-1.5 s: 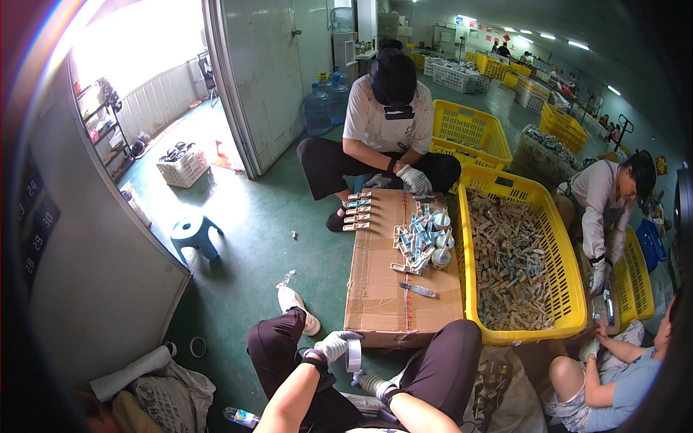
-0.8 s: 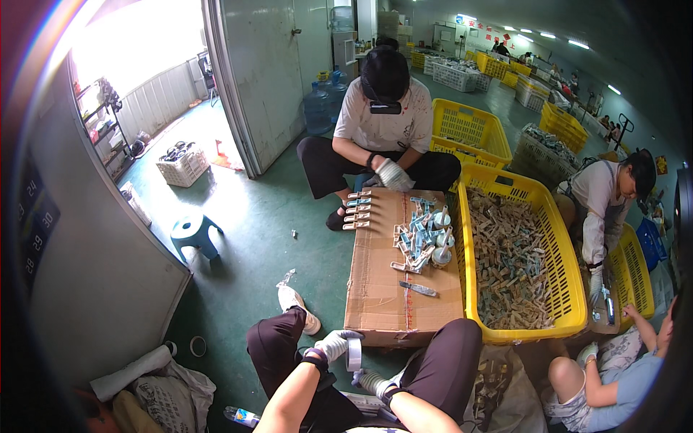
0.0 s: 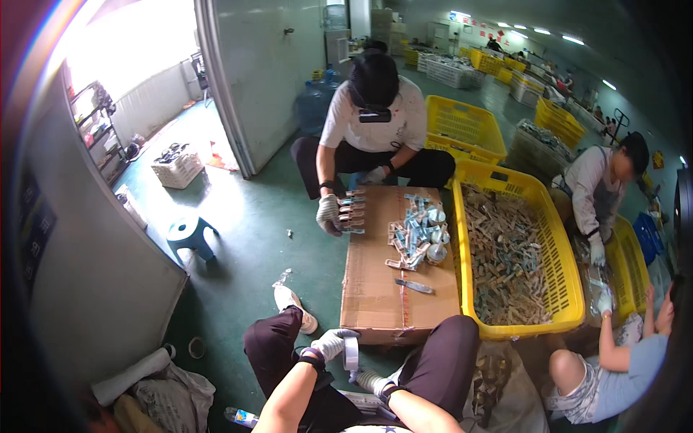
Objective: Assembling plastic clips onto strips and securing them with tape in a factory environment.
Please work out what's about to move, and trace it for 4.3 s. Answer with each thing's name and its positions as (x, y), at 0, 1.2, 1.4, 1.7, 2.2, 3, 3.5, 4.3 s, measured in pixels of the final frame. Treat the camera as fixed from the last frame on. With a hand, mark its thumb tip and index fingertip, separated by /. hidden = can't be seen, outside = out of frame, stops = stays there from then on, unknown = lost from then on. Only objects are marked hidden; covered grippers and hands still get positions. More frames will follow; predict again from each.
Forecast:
white tape roll: (351, 353) (319, 355) (344, 352) (334, 354) (340, 353) (335, 354) (343, 358) (340, 358)
pair of metal spindle discs: hidden hidden hidden hidden hidden (491, 362) (517, 276) (429, 180)
left hand: (353, 342)/(360, 335) (334, 339)/(338, 338) (337, 336)/(340, 338) (337, 335)/(340, 337) (342, 336)/(343, 336) (331, 338)/(336, 337) (340, 347)/(346, 342) (341, 351)/(346, 346)
right hand: (350, 375)/(349, 377) (457, 376)/(461, 376) (463, 375)/(467, 374) (464, 370)/(465, 368) (476, 380)/(472, 374) (479, 369)/(481, 365) (520, 293)/(521, 287) (437, 185)/(441, 180)

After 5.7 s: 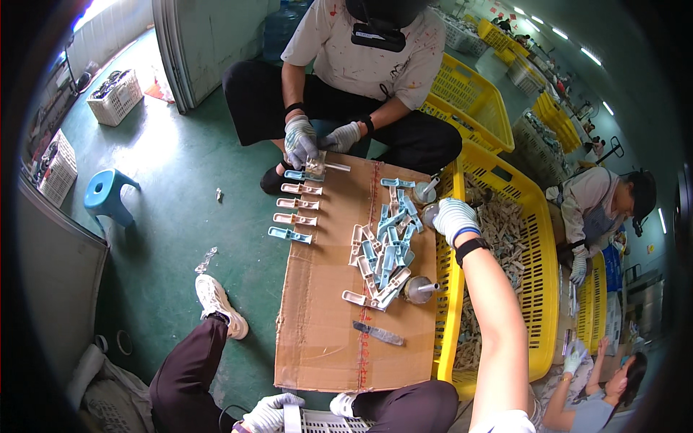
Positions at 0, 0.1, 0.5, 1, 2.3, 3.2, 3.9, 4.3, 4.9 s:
white tape roll: (292, 419) (291, 419) (293, 420) (294, 417) (284, 405) stops
flat metal knife: (379, 333) (379, 333) (379, 333) (379, 333) (331, 387) (350, 393) stops
metal spindle disc: (418, 289) (418, 289) (418, 289) (434, 247) (427, 242) stops
left hand: (296, 411)/(300, 403) (296, 411)/(301, 403) (302, 411)/(302, 402) (301, 408)/(303, 400) (295, 392)/(298, 384) stops
right hand: (435, 215)/(443, 212) (431, 214)/(438, 210) (429, 225)/(444, 215) (436, 247)/(439, 237) (333, 386)/(330, 382) (345, 387)/(340, 386) stops

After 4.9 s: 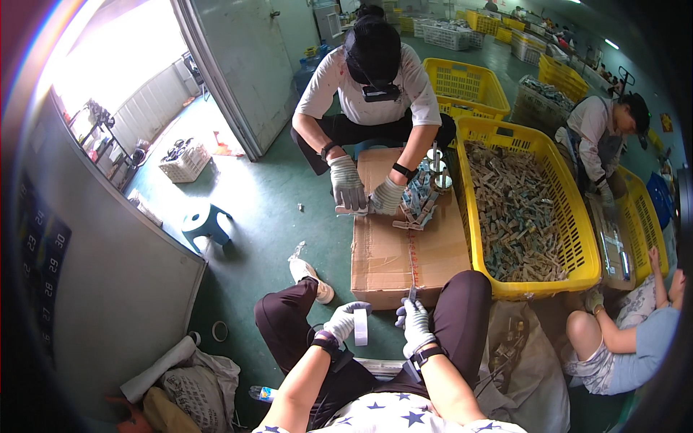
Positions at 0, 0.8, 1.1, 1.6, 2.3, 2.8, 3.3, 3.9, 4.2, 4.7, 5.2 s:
white tape roll: (361, 327) (360, 327) (361, 327) (359, 322) (363, 325) (367, 324) (369, 324) (369, 325) (367, 326) (366, 332) (369, 296)
flat metal knife: (412, 300) (412, 300) (411, 300) (413, 299) (412, 298) (398, 278) (380, 287) (368, 290) (371, 289) (414, 273) (428, 267)
left hand: (367, 314)/(369, 306) (367, 314)/(369, 307) (367, 314)/(369, 308) (364, 308)/(366, 301) (367, 310)/(368, 304) (371, 311)/(371, 304) (371, 312)/(373, 305) (367, 315)/(374, 307) (367, 313)/(374, 308) (367, 322)/(372, 314) (357, 282)/(364, 270)
right hand: (407, 301)/(403, 301) (407, 301)/(403, 301) (406, 301)/(402, 301) (407, 301)/(403, 302) (406, 302)/(403, 302) (396, 290)/(392, 283) (383, 291)/(380, 277) (373, 296)/(377, 293) (377, 296)/(381, 294) (408, 282)/(410, 276) (363, 300)/(357, 299)

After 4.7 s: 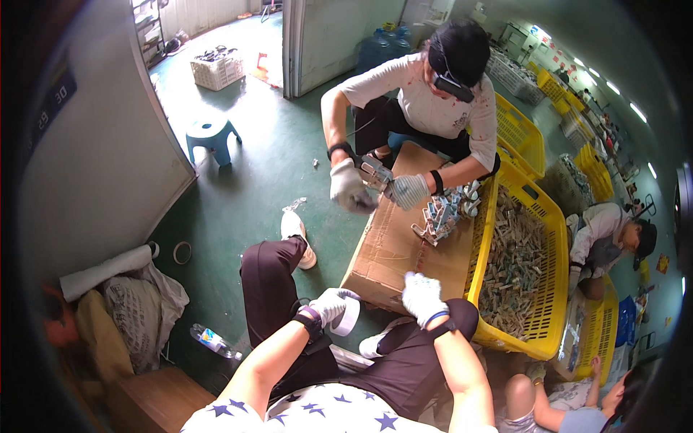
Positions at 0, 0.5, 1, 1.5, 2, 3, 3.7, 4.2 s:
white tape roll: (345, 316) (379, 287) (382, 250) (398, 261) (422, 240) (423, 238) (384, 268) (347, 308)
left hand: (351, 307)/(358, 301) (374, 268)/(379, 258) (381, 224)/(371, 203) (398, 164)/(380, 150) (406, 160)/(391, 156) (394, 157)/(392, 161) (398, 159)/(371, 148) (347, 287)/(352, 265)
right hand: (410, 286)/(412, 281) (377, 290)/(366, 285) (377, 256)/(368, 246) (388, 284)/(385, 268) (414, 259)/(411, 244) (417, 258)/(412, 243) (381, 281)/(371, 273) (346, 304)/(339, 302)

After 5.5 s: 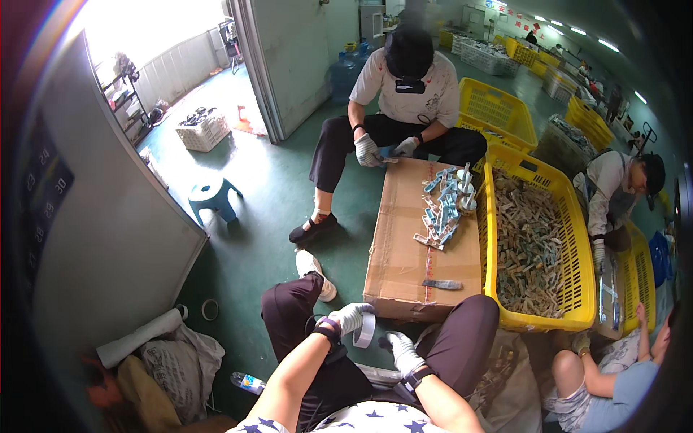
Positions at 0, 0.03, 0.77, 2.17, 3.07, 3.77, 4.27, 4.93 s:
right hand: (390, 336)/(387, 333) (390, 336)/(388, 333) (374, 340)/(373, 338) (371, 339)/(369, 342) (374, 338)/(369, 343) (377, 338)/(370, 344) (378, 335)/(370, 341) (373, 335)/(365, 338)

